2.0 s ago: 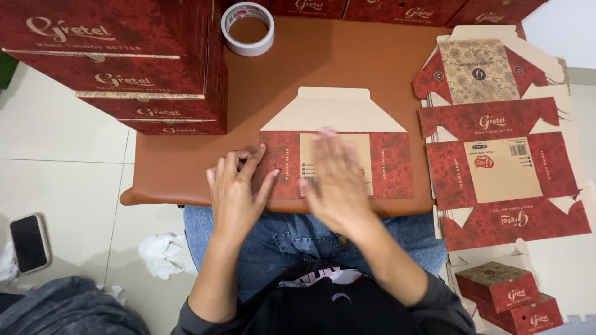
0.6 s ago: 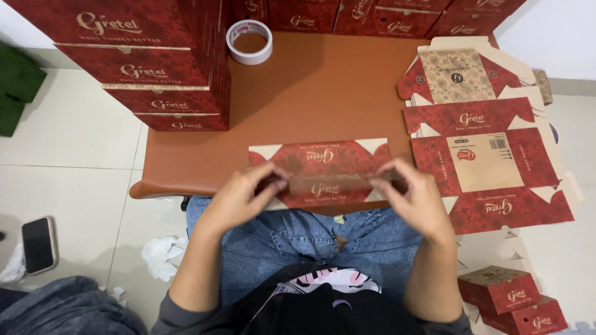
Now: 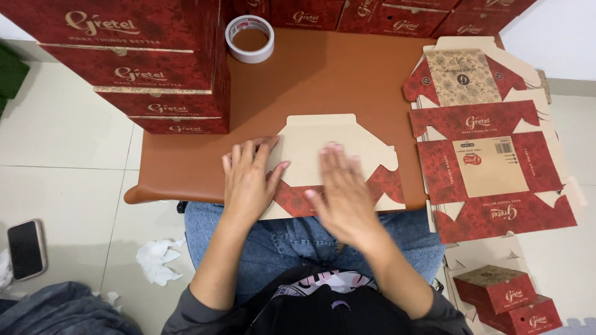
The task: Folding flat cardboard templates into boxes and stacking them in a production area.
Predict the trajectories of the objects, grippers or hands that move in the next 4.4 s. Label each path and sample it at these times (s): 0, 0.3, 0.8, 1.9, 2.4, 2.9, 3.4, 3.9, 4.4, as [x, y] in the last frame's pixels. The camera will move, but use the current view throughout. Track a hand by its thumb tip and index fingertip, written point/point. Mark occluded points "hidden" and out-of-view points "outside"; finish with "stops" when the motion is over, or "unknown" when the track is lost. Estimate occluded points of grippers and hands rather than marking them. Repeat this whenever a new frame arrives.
red cardboard box template: [321, 167] [325, 170] [322, 173] [338, 156] [331, 152] [350, 148] [345, 147] [350, 144] [342, 143]
left hand: [287, 165]/[278, 141] [282, 164]/[284, 122] [286, 167]/[294, 133] [270, 142]/[267, 137] [248, 166]/[250, 158] [244, 167]/[249, 158] [333, 183]/[341, 168] [417, 216]/[423, 186] [366, 209]/[381, 185]
right hand: [308, 191]/[323, 152] [309, 183]/[301, 164] [353, 146]/[349, 126] [379, 183]/[370, 177] [433, 200]/[399, 171] [457, 176]/[444, 176] [440, 177]/[457, 155] [421, 202]/[421, 171] [431, 195]/[430, 173]

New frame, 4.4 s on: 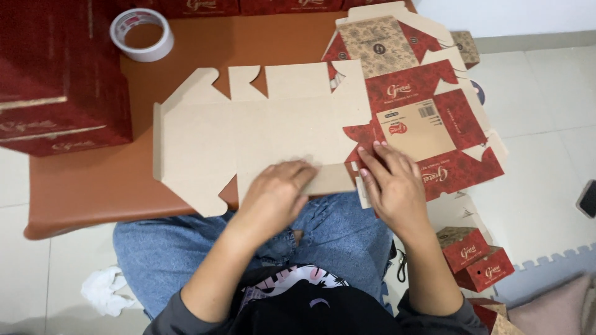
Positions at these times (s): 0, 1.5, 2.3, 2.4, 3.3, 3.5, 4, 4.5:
red cardboard box template: [265, 133] [269, 126] [257, 130] [257, 128] [262, 118] [282, 118] [258, 117] [259, 121]
left hand: [301, 196]/[312, 170] [248, 171]/[236, 128] [189, 177]/[194, 157] [193, 174]/[189, 140] [199, 162]/[196, 130] [204, 126]/[198, 92] [212, 156]/[189, 121] [256, 178]/[243, 140]
right hand: [362, 172]/[360, 150] [284, 197]/[273, 169] [249, 204]/[234, 174] [242, 204]/[225, 174] [363, 165]/[400, 133] [368, 175]/[377, 174] [260, 249]/[266, 208] [329, 212]/[343, 172]

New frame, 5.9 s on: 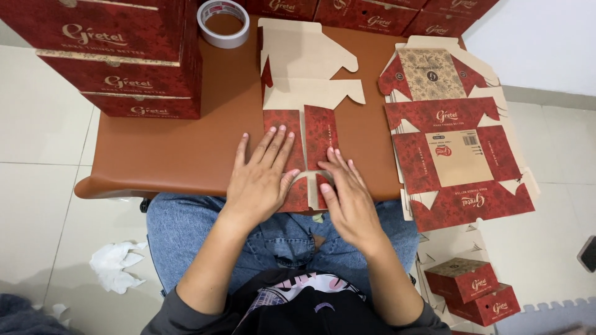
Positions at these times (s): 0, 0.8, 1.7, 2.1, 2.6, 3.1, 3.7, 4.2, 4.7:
red cardboard box template: [304, 116] [305, 115] [306, 112] [302, 114] [302, 112] [313, 122] [351, 108] [353, 105] [350, 98]
left hand: [299, 171]/[294, 137] [305, 174]/[310, 147] [305, 175]/[310, 149] [306, 176]/[311, 150] [303, 173]/[308, 146] [314, 167]/[305, 123] [364, 137]/[373, 116] [364, 136]/[359, 138] [371, 134]/[369, 142]
right hand: [324, 184]/[319, 163] [351, 105]/[367, 98] [326, 86]/[363, 65] [305, 81]/[313, 60] [312, 35]/[322, 30] [381, 198]/[392, 181] [449, 151]/[454, 147] [411, 181]/[411, 177] [390, 161]/[386, 158]

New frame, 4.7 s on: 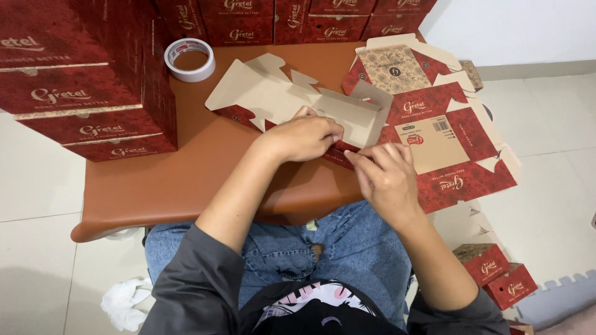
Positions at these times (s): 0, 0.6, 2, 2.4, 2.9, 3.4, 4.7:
red cardboard box template: [305, 108] [304, 132] [252, 135] [250, 134] [249, 132] [243, 135] [250, 151]
left hand: [334, 138]/[335, 145] [284, 177]/[298, 185] [252, 196]/[249, 197] [249, 191]/[250, 181] [248, 191]/[250, 181] [250, 190]/[255, 181] [237, 185]/[237, 185]
right hand: [354, 160]/[349, 158] [395, 169]/[374, 167] [284, 175]/[267, 184] [314, 143]/[313, 115] [288, 157]/[289, 154] [277, 168]/[269, 173] [275, 203]/[266, 198]

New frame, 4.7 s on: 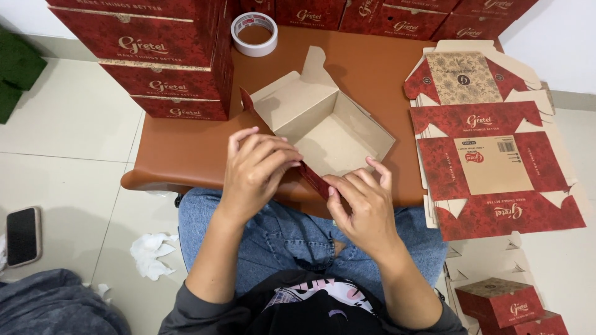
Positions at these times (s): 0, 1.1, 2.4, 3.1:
red cardboard box template: [319, 128] [315, 125] [329, 112] [321, 154]
left hand: [298, 160]/[298, 160] [306, 166]/[309, 163] [293, 42]/[287, 26] [287, 144]/[287, 106]
right hand: [332, 186]/[324, 179] [330, 185]/[325, 182] [389, 53]/[391, 34] [376, 136]/[391, 106]

